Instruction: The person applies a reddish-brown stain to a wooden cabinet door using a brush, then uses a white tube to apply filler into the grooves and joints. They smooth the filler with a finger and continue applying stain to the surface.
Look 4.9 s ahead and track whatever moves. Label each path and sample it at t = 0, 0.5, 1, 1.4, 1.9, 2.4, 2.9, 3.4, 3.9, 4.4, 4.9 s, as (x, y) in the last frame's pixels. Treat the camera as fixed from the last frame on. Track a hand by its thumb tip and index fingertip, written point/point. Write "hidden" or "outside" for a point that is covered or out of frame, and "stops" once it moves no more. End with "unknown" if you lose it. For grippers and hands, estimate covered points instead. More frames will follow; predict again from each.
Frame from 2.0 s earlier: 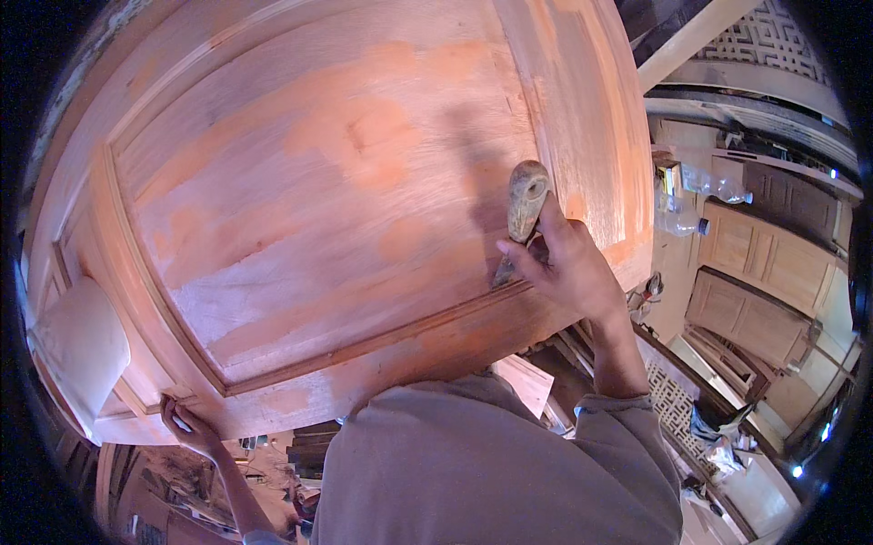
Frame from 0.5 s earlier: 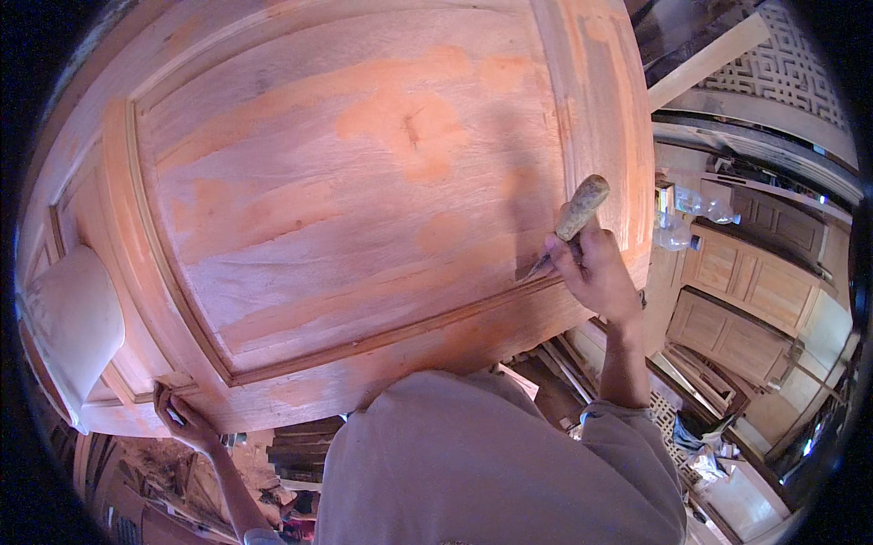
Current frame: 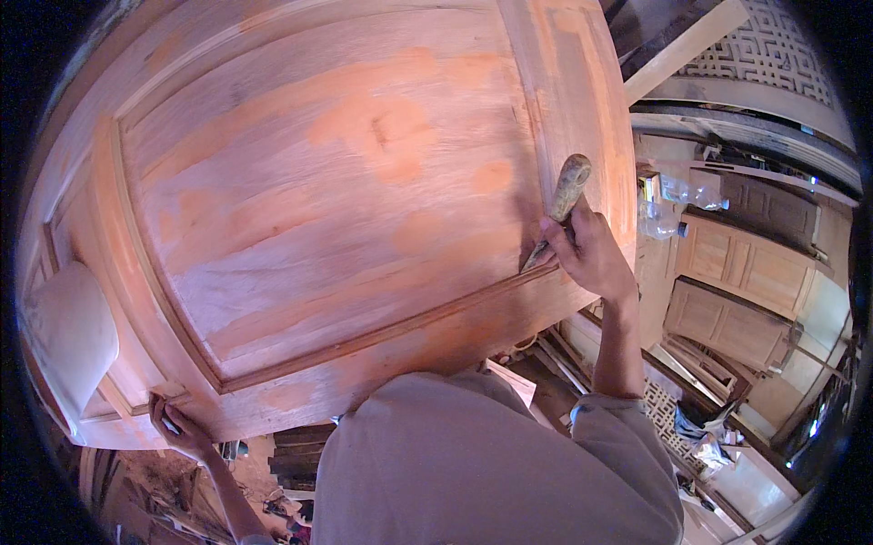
putty knife with wooden handle: (557, 214) (571, 200) (553, 205) (612, 220) (568, 216) (562, 217) (531, 296) (492, 276) (514, 278) (496, 274) (514, 267)
right hand: (550, 219)/(554, 204) (562, 206)/(566, 194) (546, 214)/(551, 202) (598, 227)/(600, 224) (553, 226)/(563, 210) (551, 225)/(561, 213) (527, 315)/(529, 270) (487, 288)/(506, 253) (518, 280)/(531, 253) (495, 284)/(514, 260) (519, 279)/(535, 254)

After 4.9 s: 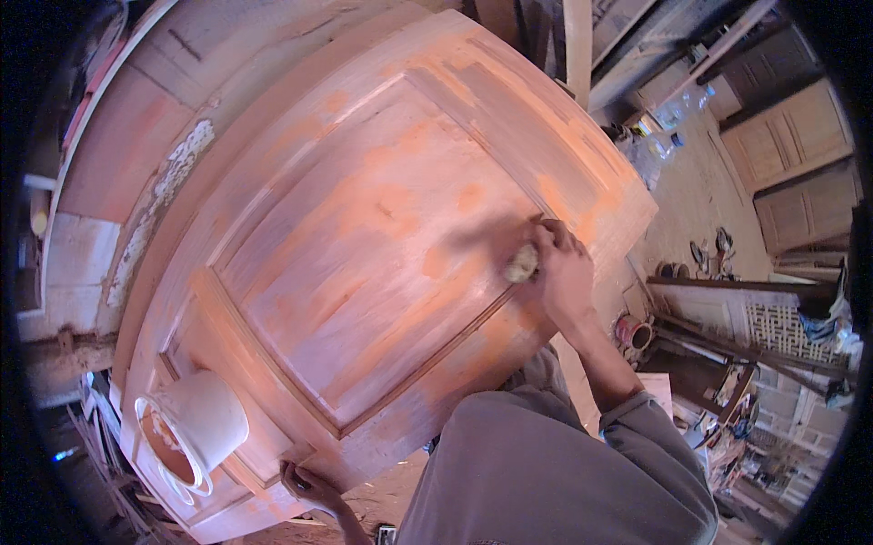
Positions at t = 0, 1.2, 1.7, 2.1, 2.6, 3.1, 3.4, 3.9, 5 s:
putty knife with wooden handle: (528, 253) (426, 171) (428, 190) (538, 107) (510, 97) (499, 105) (489, 110) (562, 112) (558, 200)
right hand: (538, 262)/(537, 235) (433, 171)/(437, 150) (424, 203)/(428, 176) (532, 109)/(539, 104) (504, 100)/(514, 94) (495, 106)/(503, 98) (487, 116)/(498, 104) (561, 102)/(564, 99) (428, 213)/(453, 216)

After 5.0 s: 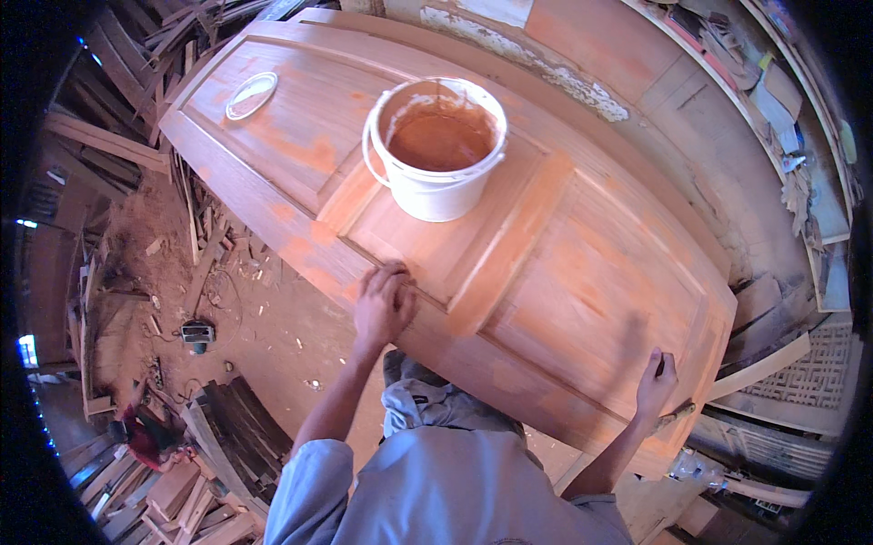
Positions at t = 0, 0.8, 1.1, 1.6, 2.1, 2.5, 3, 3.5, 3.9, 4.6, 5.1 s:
round white bucket lid: (251, 95) (251, 95) (252, 95) (246, 107) (353, 61) (428, 131) (426, 125) (432, 126) (458, 119) (437, 124) (444, 122)
left hand: (410, 291)/(408, 280) (268, 140)/(261, 129) (264, 118)/(255, 113) (229, 103)/(229, 102) (322, 11)/(330, 9) (430, 74)/(428, 76) (436, 69)/(436, 69) (455, 89)/(458, 70) (497, 184)/(513, 134) (461, 79)/(468, 59) (448, 129)/(456, 94)
right hand: (658, 352)/(655, 365) (592, 390)/(594, 397) (581, 405)/(591, 395) (571, 399)/(583, 390) (565, 392)/(577, 389) (562, 385)/(575, 386) (558, 384)/(572, 389) (559, 387)/(569, 391) (562, 390)/(568, 393) (555, 385)/(566, 388) (598, 375)/(608, 373)

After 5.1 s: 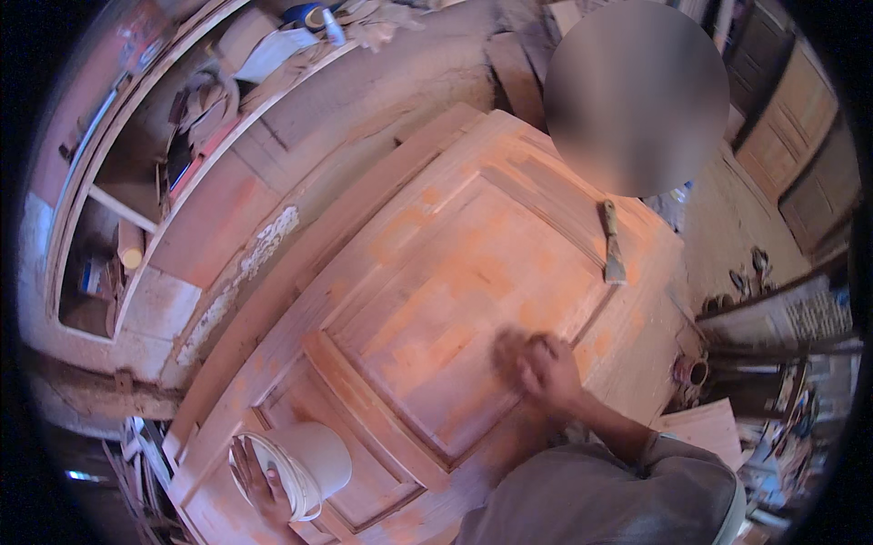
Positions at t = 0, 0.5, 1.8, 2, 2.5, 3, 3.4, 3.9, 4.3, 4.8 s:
round white bucket lid: (265, 476) (291, 500) stops
small white glue bottle: (333, 27) (333, 29) (515, 470) (513, 490) (541, 488) (547, 480) (526, 469) (459, 426) (458, 439) (460, 433)
tiny white bottle cap: hidden hidden (498, 481) (497, 506) (521, 506) (514, 505) (509, 503) (411, 522) (420, 516) (421, 515)
left hand: (270, 470)/(244, 443) (264, 469)/(243, 452) (504, 482)/(503, 456) (503, 495)/(506, 488) (522, 499)/(529, 490) (537, 500)/(541, 484) (501, 524)/(503, 501) (406, 517)/(408, 507) (413, 511)/(420, 503) (415, 508)/(420, 500)
right hand: (523, 363)/(525, 349) (335, 31)/(349, 19) (518, 481)/(499, 482) (514, 501)/(492, 506) (546, 498)/(531, 503) (558, 485)/(540, 487) (534, 469)/(517, 470) (469, 426)/(457, 418) (474, 433)/(458, 429) (474, 435)/(465, 431)

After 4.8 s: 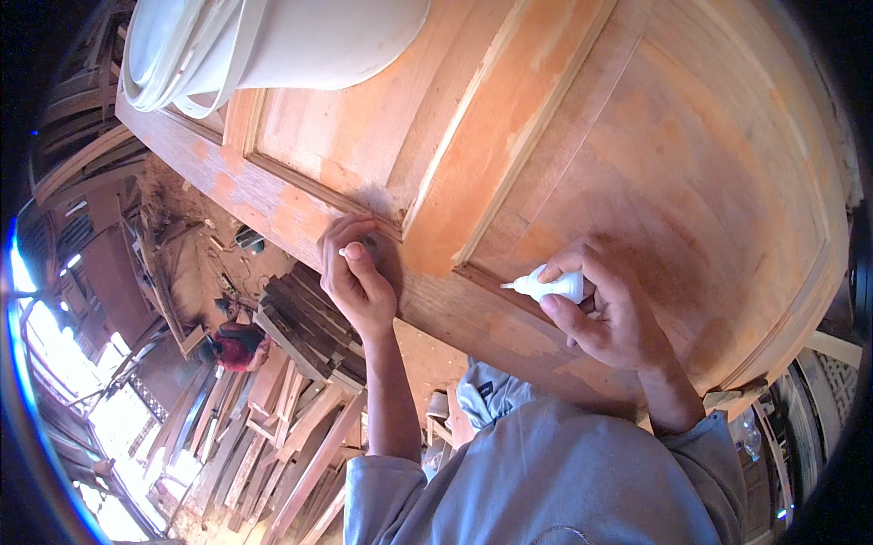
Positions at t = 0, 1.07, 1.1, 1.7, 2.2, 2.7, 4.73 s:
small white glue bottle: (551, 283) (510, 239) (510, 240) (527, 253) (552, 264) (573, 284) (637, 343)
left hand: (351, 240)/(369, 224) (353, 229)/(369, 217) (353, 229)/(370, 217) (351, 226)/(368, 215) (345, 230)/(361, 206) (343, 230)/(359, 214) (331, 233)/(351, 217)
right hand: (549, 303)/(550, 280) (497, 249)/(505, 220) (497, 249)/(504, 219) (519, 259)/(521, 213) (542, 273)/(544, 228) (565, 293)/(570, 250) (635, 349)/(635, 332)

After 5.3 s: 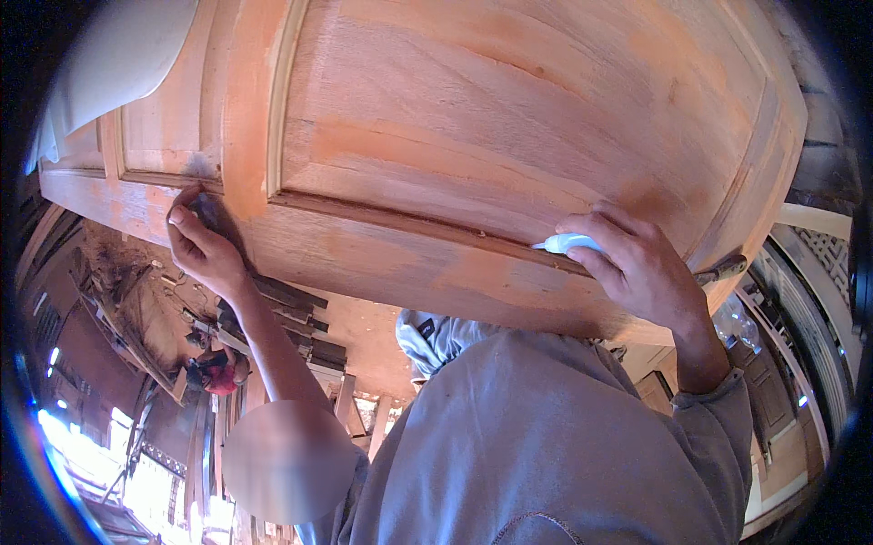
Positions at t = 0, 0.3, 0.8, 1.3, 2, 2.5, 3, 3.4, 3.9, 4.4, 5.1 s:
small white glue bottle: (569, 244) (589, 252) (607, 261) (619, 264) (645, 275) (661, 283) (664, 288) (666, 289) (660, 284) (628, 269) (546, 324)
left hand: (173, 210)/(193, 188) (166, 211)/(186, 187) (162, 209)/(179, 186) (158, 205)/(176, 183) (155, 207)/(167, 185) (151, 211)/(163, 191) (151, 213)/(163, 192) (154, 209)/(167, 188) (153, 208)/(166, 183) (158, 205)/(169, 183) (572, 336)/(565, 297)
right hand: (576, 253)/(569, 231) (595, 259)/(588, 241) (614, 269)/(607, 248) (626, 271)/(620, 252) (656, 283)/(647, 265) (669, 292)/(660, 274) (675, 298)/(667, 279) (679, 298)/(671, 281) (670, 292)/(665, 281) (640, 274)/(629, 258) (593, 323)/(593, 310)

